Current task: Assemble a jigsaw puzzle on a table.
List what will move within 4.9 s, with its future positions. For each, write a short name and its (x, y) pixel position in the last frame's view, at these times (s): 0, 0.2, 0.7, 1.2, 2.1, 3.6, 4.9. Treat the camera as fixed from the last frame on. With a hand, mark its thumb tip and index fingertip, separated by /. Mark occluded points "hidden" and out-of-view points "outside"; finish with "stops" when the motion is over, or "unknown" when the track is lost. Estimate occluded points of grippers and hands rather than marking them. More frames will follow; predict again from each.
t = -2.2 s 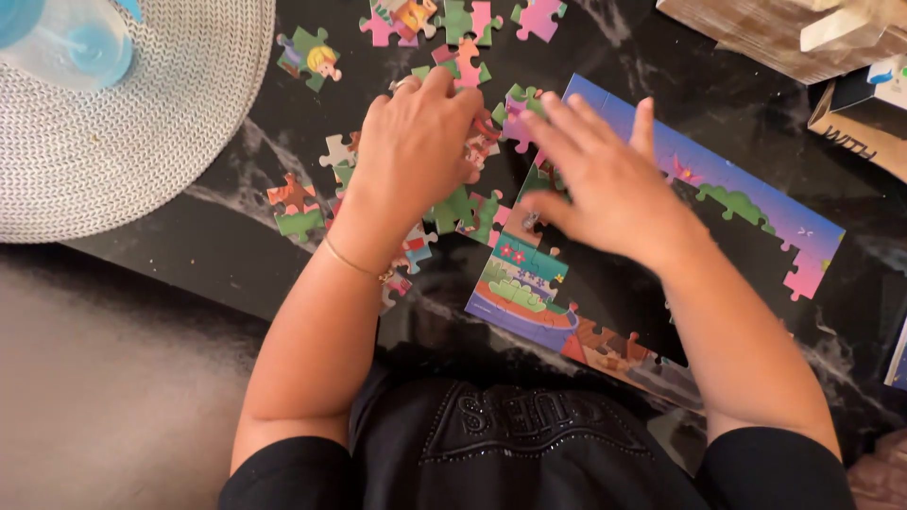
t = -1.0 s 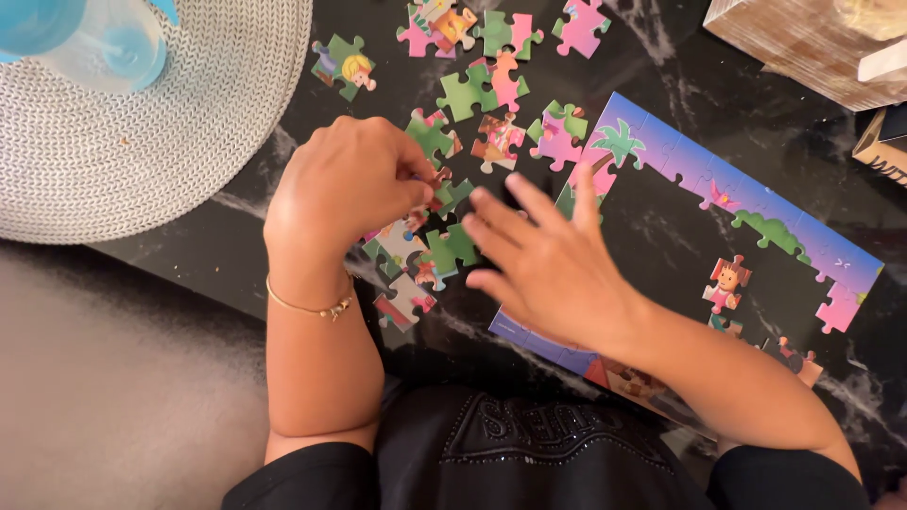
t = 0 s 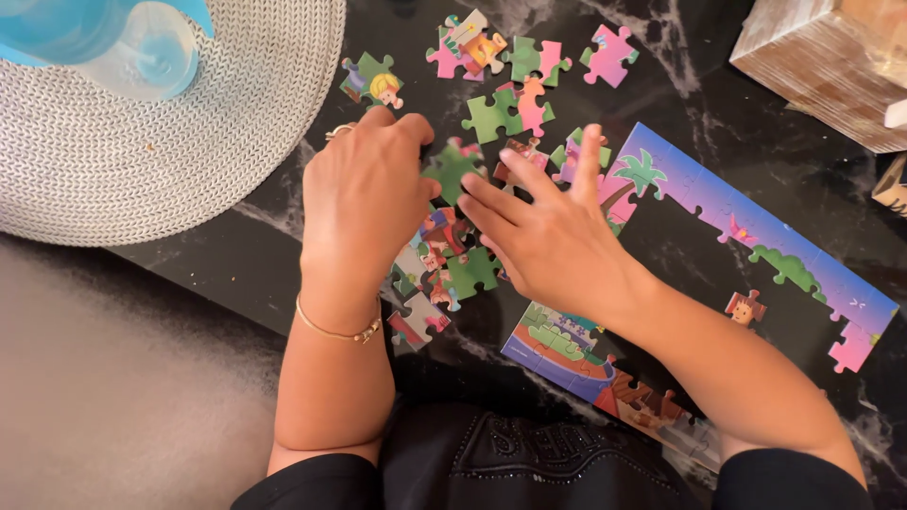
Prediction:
green and pink edge puzzle piece: (531, 257) (531, 257) (531, 257) (531, 257) (531, 257) (832, 355) (830, 350)
green puzzle piece: (452, 170) (472, 187) (475, 164) (446, 177) hidden hidden hidden
left hand: (432, 186)/(417, 144) (445, 194)/(430, 148) (463, 193)/(438, 149) (430, 160)/(425, 153) (513, 203)/(514, 171) (835, 410)/(836, 347) (811, 387)/(828, 353)
right hand: (492, 238)/(470, 199) (504, 254)/(486, 223) (543, 245)/(527, 213) (567, 236)/(563, 195) (540, 297)/(568, 234) (843, 361)/(845, 330) (858, 300)/outside

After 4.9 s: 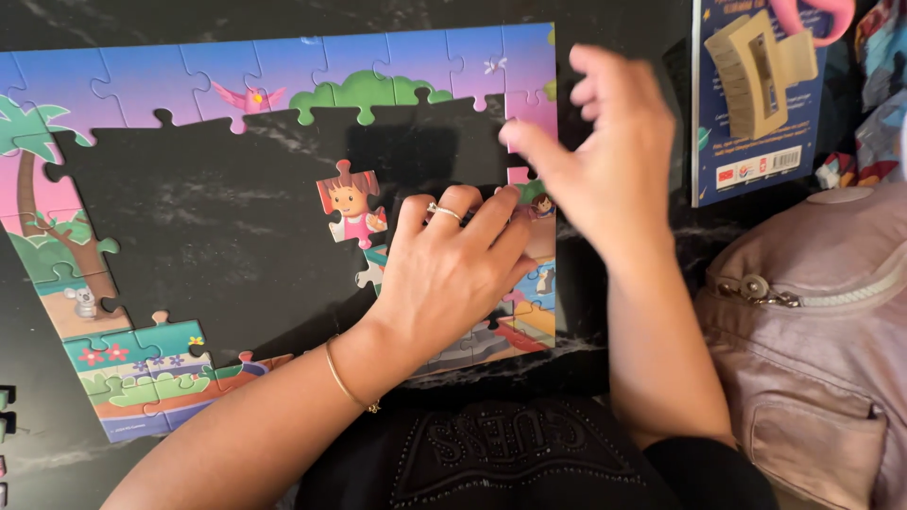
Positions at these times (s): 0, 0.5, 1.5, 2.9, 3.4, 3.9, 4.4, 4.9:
green and pink edge puzzle piece: (536, 201) (540, 223) stops
pink edge puzzle piece: (531, 113) (527, 122) (535, 140) (544, 178) stops
blue corner puzzle piece: (529, 58) (529, 58) (529, 58) (553, 109) (549, 95) (552, 92) (547, 107) (538, 124)
left hand: (525, 265)/(516, 220) (525, 261)/(518, 215) (527, 267)/(528, 194) (529, 288)/(529, 193) (542, 318)/(553, 218) (482, 142)/(504, 65) (444, 132)/(489, 92) (456, 146)/(469, 137)
right hand: (522, 130)/(573, 60) (515, 132)/(573, 69) (550, 153)/(544, 107) (560, 117)/(568, 81) (549, 131)/(557, 62) (544, 136)/(558, 61) (540, 131)/(549, 77) (534, 164)/(536, 139)

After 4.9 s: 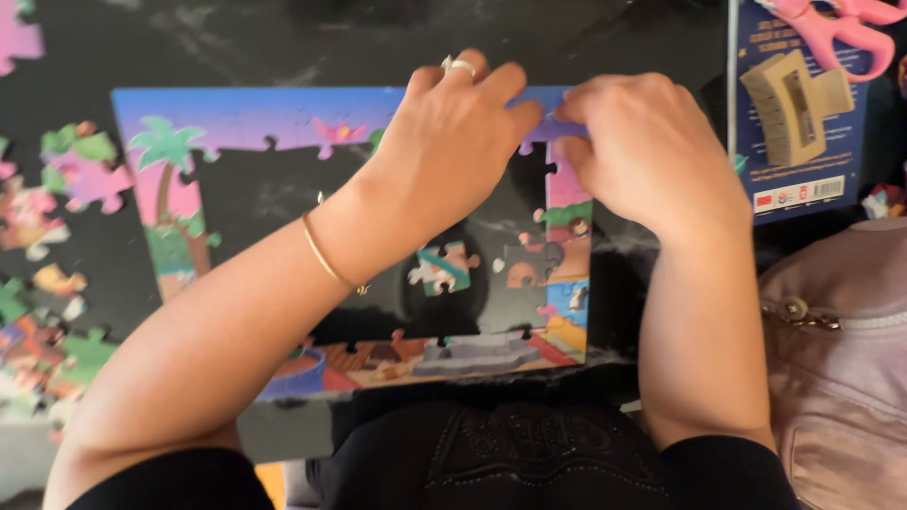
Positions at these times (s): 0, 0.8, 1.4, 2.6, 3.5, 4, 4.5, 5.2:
puzzle piece with girl in pink top: hidden (417, 214) (423, 221) (496, 267) (500, 263) (499, 263) (501, 226) (465, 215)
left hand: (492, 138)/(504, 130) (408, 243)/(407, 182) (408, 231)/(384, 195) (420, 301)/(434, 261) (409, 291)/(413, 252) (437, 287)/(431, 237) (480, 214)/(471, 209) (411, 196)/(396, 177)
right hand: (565, 151)/(566, 129) (593, 199)/(574, 139) (561, 228)/(563, 163) (515, 284)/(512, 244) (508, 295)/(512, 231) (508, 284)/(520, 240) (613, 222)/(645, 172) (576, 228)/(574, 201)

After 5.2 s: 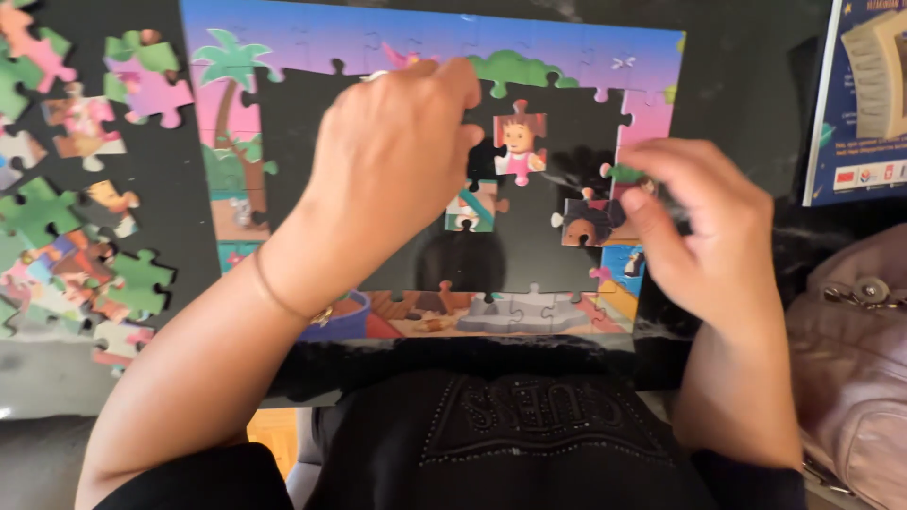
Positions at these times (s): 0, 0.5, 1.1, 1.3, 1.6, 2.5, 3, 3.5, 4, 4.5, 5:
puzzle piece with teal stripe: (472, 205) (472, 205) (471, 228) (454, 229) (425, 222) (416, 243) (423, 239) (384, 286) (381, 282) (426, 273) (415, 275)
left hand: (467, 128)/(455, 105) (102, 215)/(50, 175) (103, 227)/(70, 208) (108, 233)/(72, 212) (245, 265)/(228, 236) (279, 271)/(250, 251) (310, 283)/(282, 257) (309, 279)/(286, 266) (314, 276)/(285, 258) (326, 286)/(283, 254) (298, 279)/(268, 257)
right hand: (634, 180)/(640, 148) (500, 230)/(484, 169) (469, 200)/(487, 187) (471, 232)/(465, 192) (431, 239)/(448, 195) (445, 264)/(434, 212) (444, 263)/(440, 213) (397, 290)/(397, 266) (412, 274)/(394, 251) (454, 258)/(442, 244) (430, 291)/(422, 244)

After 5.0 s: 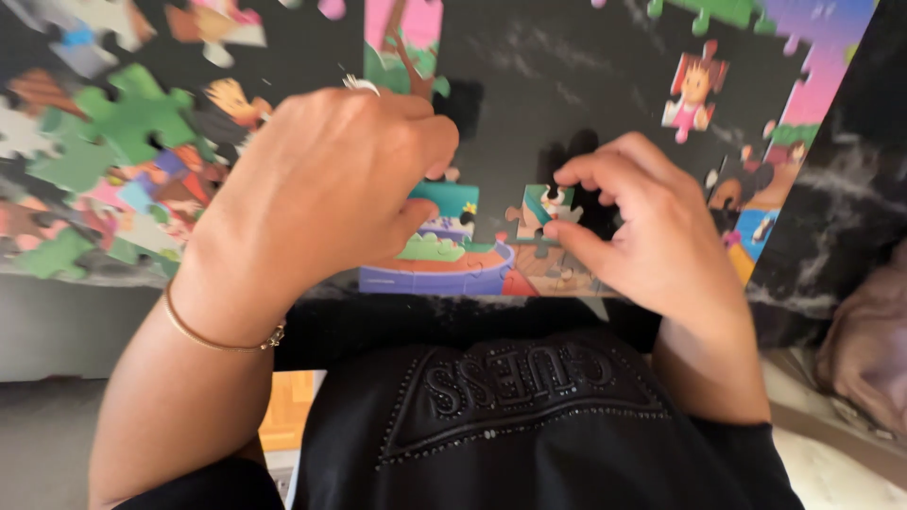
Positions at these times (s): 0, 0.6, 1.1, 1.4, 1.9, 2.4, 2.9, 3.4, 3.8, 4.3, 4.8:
puzzle piece with teal stripe: (546, 213) (538, 170) (547, 155) (472, 171) (445, 163) (447, 157) (449, 151) stops
brown puzzle piece with pink dress: (215, 20) (215, 20) (215, 20) (215, 20) (215, 20) (215, 20) (215, 20) (215, 20) (233, 48) (265, 41) (741, 85)
left hand: (418, 197)/(400, 164) (403, 214)/(387, 150) (398, 198)/(379, 147) (391, 170)/(380, 153) (388, 152)/(376, 144) (8, 105)/outside (73, 221)/outside (147, 177)/(47, 141) (163, 173)/(59, 133) (182, 147)/(92, 95) (256, 96)/(173, 42)
right hand: (554, 232)/(561, 179) (550, 220)/(567, 157) (552, 182)/(578, 122) (477, 178)/(496, 155) (458, 178)/(468, 140) (393, 193)/(382, 163) (236, 210)/(159, 156) (253, 87)/(210, 9) (247, 91)/outside (282, 81)/outside (758, 94)/(750, 85)

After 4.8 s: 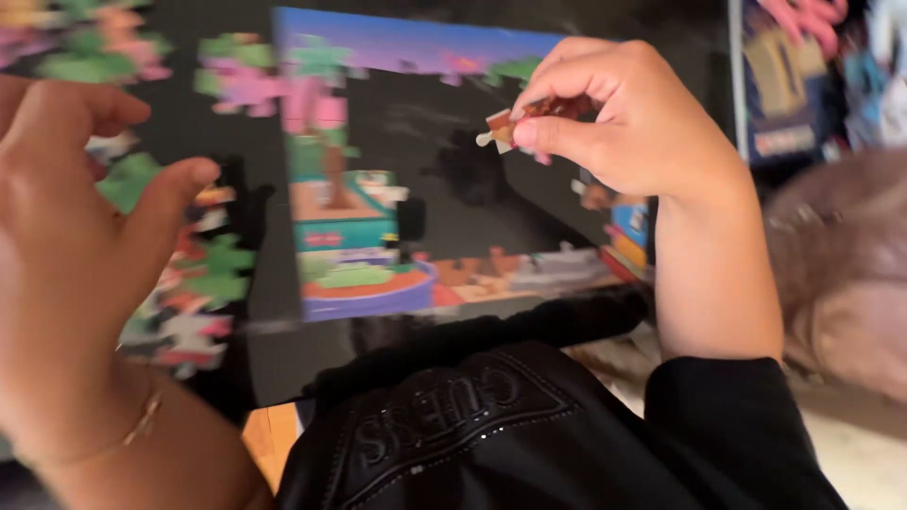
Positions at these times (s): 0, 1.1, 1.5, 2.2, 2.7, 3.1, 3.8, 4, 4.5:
brown puzzle piece with pink dress: (516, 130) (562, 248) (568, 243) (566, 232) (507, 182) (511, 182) (512, 189) (513, 192) (514, 199)
puzzle piece with dark-haired head: hidden (571, 212) (579, 207) (582, 193) hidden hidden hidden hidden hidden
left hand: (184, 183)/(122, 155) (546, 234)/(536, 232) (551, 234)/(541, 225) (481, 210)/(483, 188) (468, 219)/(472, 187) (509, 232)/(520, 211) (481, 241)/(501, 182) (483, 227)/(502, 172) (488, 226)/(506, 166)
right hand: (520, 134)/(516, 129) (602, 227)/(597, 210) (600, 233)/(594, 212) (572, 238)/(580, 217) (515, 180)/(523, 161) (524, 175)/(522, 154) (518, 209)/(524, 181) (518, 216)/(520, 186) (524, 219)/(522, 183)

